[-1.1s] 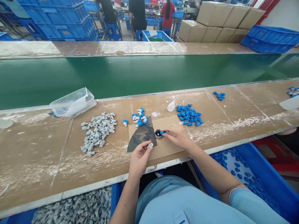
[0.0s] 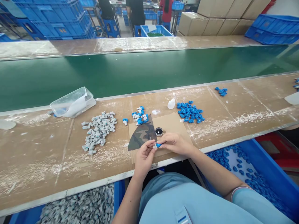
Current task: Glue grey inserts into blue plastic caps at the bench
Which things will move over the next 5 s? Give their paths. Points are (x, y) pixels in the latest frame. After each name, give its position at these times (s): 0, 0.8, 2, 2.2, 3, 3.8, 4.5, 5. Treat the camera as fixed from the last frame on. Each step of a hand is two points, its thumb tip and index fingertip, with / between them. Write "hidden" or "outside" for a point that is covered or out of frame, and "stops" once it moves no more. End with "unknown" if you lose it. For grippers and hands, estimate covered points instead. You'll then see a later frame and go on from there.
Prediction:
blue plastic cap: (158, 145) (154, 140) (147, 134) (147, 134) (147, 134) (147, 134) (147, 133) hidden
grey insert: (155, 146) (151, 141) (144, 137) (144, 137) (144, 137) (144, 137) hidden hidden
blue plastic cap: hidden hidden (189, 123) (176, 127) (163, 130) (158, 146) (145, 136) hidden
grey insert: hidden hidden (102, 143) (117, 140) (150, 142) (154, 147) hidden hidden
left hand: (157, 148)/(154, 141) (153, 142)/(149, 137) (104, 143)/(104, 142) (118, 142)/(117, 138) (151, 145)/(151, 139) (156, 149)/(154, 143) (145, 138)/(146, 131) (137, 123)/(140, 121)
right hand: (159, 146)/(156, 146) (174, 134)/(171, 132) (188, 125)/(186, 123) (175, 130)/(172, 126) (164, 131)/(158, 128) (158, 148)/(156, 146) (169, 138)/(164, 137) (166, 146)/(160, 145)

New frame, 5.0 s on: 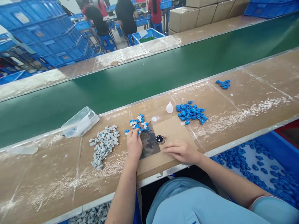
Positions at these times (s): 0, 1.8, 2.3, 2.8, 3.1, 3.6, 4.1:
bunch of blue caps with grey inserts: (139, 124) (173, 83) stops
pile of blue plastic caps: (191, 113) (191, 112) (187, 119) (194, 125) (191, 126) (193, 126) (193, 126)
left hand: (138, 134)/(141, 130) (127, 135)/(121, 132) (135, 153)/(130, 150) (136, 153)/(131, 150) (136, 153)/(131, 149) (137, 152)/(133, 149) (90, 156)/(88, 154)
right hand: (169, 153)/(163, 154) (189, 104)/(187, 101) (180, 120)/(177, 113) (198, 109)/(193, 105) (192, 115)/(189, 110) (204, 140)/(204, 137) (203, 139)/(204, 139)

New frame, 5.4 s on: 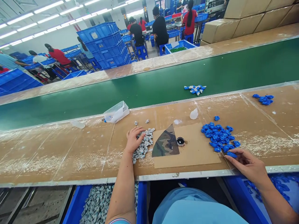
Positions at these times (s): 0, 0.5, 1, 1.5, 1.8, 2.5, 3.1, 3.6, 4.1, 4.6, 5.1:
blue plastic cap: (231, 154) (236, 154) (210, 148) (188, 142) (184, 139) (185, 144) (182, 155) (178, 148) (167, 120) stops
grey insert: hidden (149, 123) (148, 125) (175, 151) (174, 150) (177, 152) (178, 157) (174, 150) (164, 121) (164, 119) (164, 119)
blue plastic cap: hidden hidden hidden hidden hidden hidden hidden hidden hidden (218, 148) (188, 141)
left hand: (143, 133)/(144, 130) (148, 124)/(151, 123) (149, 127)/(148, 123) (173, 150)/(175, 148) (176, 153)/(175, 147) (177, 154)/(176, 149) (180, 158)/(178, 153) (176, 150)/(172, 145) (164, 124)/(162, 120) (153, 132)/(152, 130) (154, 133)/(153, 131)
right hand: (225, 155)/(228, 152) (229, 154)/(230, 150) (209, 150)/(205, 145) (187, 143)/(185, 139) (185, 141)/(181, 138) (186, 146)/(182, 143) (182, 157)/(179, 156) (190, 155)/(186, 149) (216, 149)/(217, 148) (217, 148)/(215, 146) (191, 143)/(185, 140)

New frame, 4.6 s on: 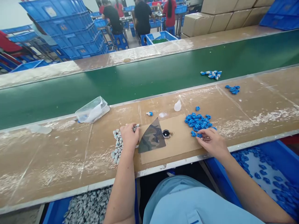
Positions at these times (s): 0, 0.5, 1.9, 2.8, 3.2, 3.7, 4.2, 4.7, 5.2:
blue plastic cap: (199, 136) (173, 133) (170, 132) (165, 148) (157, 136) (145, 118) stops
grey insert: (137, 126) (137, 129) (162, 145) (162, 150) (155, 139) (143, 121) stops
blue plastic cap: hidden hidden hidden hidden hidden (192, 135) (184, 133) (169, 133) (170, 133)
grey insert: hidden hidden hidden hidden hidden hidden hidden (141, 137) (155, 144)
left hand: (137, 128)/(137, 127) (138, 129)/(137, 127) (163, 146)/(161, 142) (165, 150)/(161, 144) (157, 138)/(153, 135) (136, 121)/(136, 117) (136, 127)/(135, 128) (144, 138)/(141, 134) (158, 145)/(156, 140)
right hand: (198, 136)/(196, 134) (175, 135)/(170, 132) (172, 133)/(167, 132) (166, 149)/(164, 148) (185, 136)/(182, 136) (193, 136)/(188, 134) (184, 135)/(181, 132) (171, 133)/(166, 132) (173, 134)/(167, 131)

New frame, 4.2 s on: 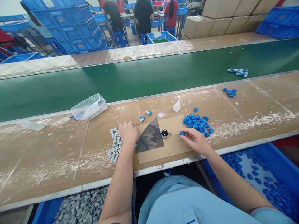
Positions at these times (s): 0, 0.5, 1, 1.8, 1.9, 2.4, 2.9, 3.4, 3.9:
blue plastic cap: (182, 133) (168, 133) (169, 133) (162, 148) (163, 148) (163, 149) (164, 149) (158, 138) (143, 117)
grey insert: hidden (140, 137) (153, 143) (159, 150) (160, 150) (160, 151) (161, 151) (155, 140) (140, 118)
left hand: (134, 127)/(133, 127) (142, 138)/(139, 134) (157, 145)/(154, 140) (163, 153)/(160, 145) (162, 152)/(159, 144) (163, 151)/(159, 144) (164, 151)/(160, 145) (156, 141)/(150, 135) (141, 118)/(139, 116)
right hand: (182, 136)/(179, 132) (169, 134)/(165, 132) (171, 134)/(166, 131) (163, 150)/(160, 149) (163, 150)/(160, 149) (165, 151)/(161, 148) (165, 150)/(161, 149) (198, 133)/(195, 134) (197, 133)/(195, 132)

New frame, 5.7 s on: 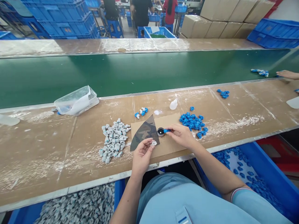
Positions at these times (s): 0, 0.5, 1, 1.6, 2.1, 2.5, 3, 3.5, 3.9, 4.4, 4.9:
blue plastic cap: (166, 131) (160, 146) (161, 145) (138, 115) hidden hidden hidden hidden hidden hidden hidden
grey insert: (154, 143) (157, 148) (158, 147) (135, 116) hidden hidden hidden hidden hidden hidden hidden
blue plastic cap: hidden hidden hidden (199, 136) (185, 131) (169, 131) (167, 129) (176, 130) (169, 131) (168, 130) (164, 131)
grey insert: hidden hidden hidden hidden (125, 138) (125, 138) (146, 143) (151, 143) (151, 143) (154, 143) (155, 142)
left hand: (155, 145)/(152, 139) (159, 149)/(154, 143) (160, 148)/(154, 145) (136, 118)/(134, 115) (125, 141)/(126, 137) (125, 138)/(125, 137) (148, 143)/(147, 141) (153, 143)/(150, 141) (155, 145)/(152, 141) (157, 145)/(154, 140) (157, 145)/(155, 139)
right hand: (167, 132)/(163, 130) (161, 147)/(158, 146) (161, 148)/(157, 145) (197, 137)/(193, 135) (184, 133)/(181, 130) (170, 132)/(167, 130) (167, 131)/(167, 128) (175, 133)/(172, 131) (167, 133)/(162, 128) (167, 132)/(163, 130) (166, 131)/(161, 130)

